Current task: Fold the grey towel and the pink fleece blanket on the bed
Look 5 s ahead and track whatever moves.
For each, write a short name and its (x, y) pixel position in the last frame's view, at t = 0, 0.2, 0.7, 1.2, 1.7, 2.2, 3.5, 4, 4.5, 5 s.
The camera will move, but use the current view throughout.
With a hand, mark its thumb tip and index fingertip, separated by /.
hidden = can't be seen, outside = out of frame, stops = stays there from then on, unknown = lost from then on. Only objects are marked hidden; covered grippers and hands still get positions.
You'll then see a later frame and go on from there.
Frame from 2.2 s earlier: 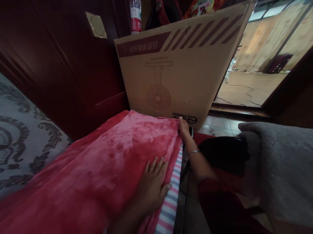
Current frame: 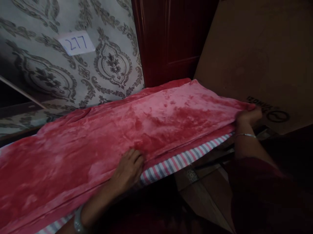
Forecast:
pink fleece blanket: (105, 146) (104, 148) (99, 137) (121, 126) (130, 117) hidden (135, 112) (135, 116) (130, 120) (133, 114)
left hand: (141, 162)/(145, 159) (134, 165)/(144, 156) (140, 148)/(148, 147) (164, 133)/(170, 122) (165, 138)/(169, 123) (163, 136)/(169, 128) (163, 129)/(169, 120) (168, 144)/(178, 136) (169, 146)/(179, 137) (183, 117)/(188, 110)
right hand: (248, 112)/(247, 108) (245, 113)/(247, 109) (238, 107)/(248, 102) (195, 107)/(195, 102) (190, 81)/(187, 77) unknown

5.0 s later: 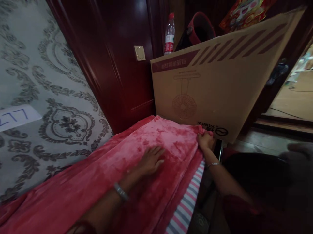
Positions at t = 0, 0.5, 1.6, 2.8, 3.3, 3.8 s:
pink fleece blanket: (100, 189) (135, 174) (159, 160) (113, 179) (83, 221) outside
left hand: (162, 161)/(164, 150) (143, 130)/(141, 129) (155, 116)/(154, 117) (172, 176)/(173, 172) (152, 233)/(164, 215) (156, 224)/(160, 216)
right hand: (199, 134)/(201, 134) (200, 134)/(202, 135) (201, 132)/(202, 134) (202, 133)/(204, 132) (201, 133)/(204, 132) (198, 123)/(200, 125)

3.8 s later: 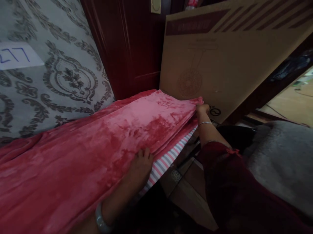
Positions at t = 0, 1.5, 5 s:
pink fleece blanket: (88, 159) (66, 183) (74, 188)
left hand: (147, 162)/(150, 159) (127, 175)/(134, 167) unknown
right hand: (196, 101)/(197, 103) (170, 120)/(168, 116) outside

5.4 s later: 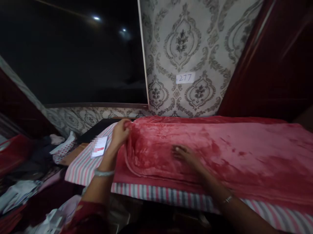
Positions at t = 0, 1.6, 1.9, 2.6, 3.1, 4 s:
pink fleece blanket: hidden (238, 152) (231, 151) (230, 154) (227, 153) (227, 153)
right hand: (175, 149)/(174, 147) (194, 124)/(196, 120) (196, 130)/(197, 123) (211, 166)/(212, 148) (218, 171)/(213, 152) (184, 128)/(186, 124)

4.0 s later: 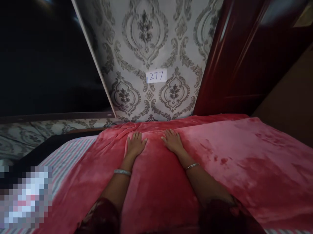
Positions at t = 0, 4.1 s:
pink fleece blanket: (205, 166) (168, 157)
left hand: (145, 140)/(140, 135) (168, 145)/(168, 138)
right hand: (162, 138)/(164, 133) outside

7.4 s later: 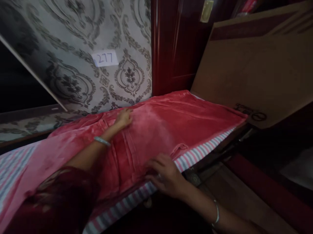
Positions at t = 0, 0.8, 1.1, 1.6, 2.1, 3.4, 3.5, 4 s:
pink fleece blanket: (120, 151) (120, 145) (121, 148) (119, 156) (120, 156) (121, 157) (121, 158) (118, 160)
right hand: (151, 172)/(147, 164) (187, 149)/(181, 138) (187, 148)/(181, 139) (143, 165)/(134, 151) (143, 129)/(137, 128) (120, 151)/(117, 140) (119, 160)/(112, 150) (152, 140)/(151, 129)

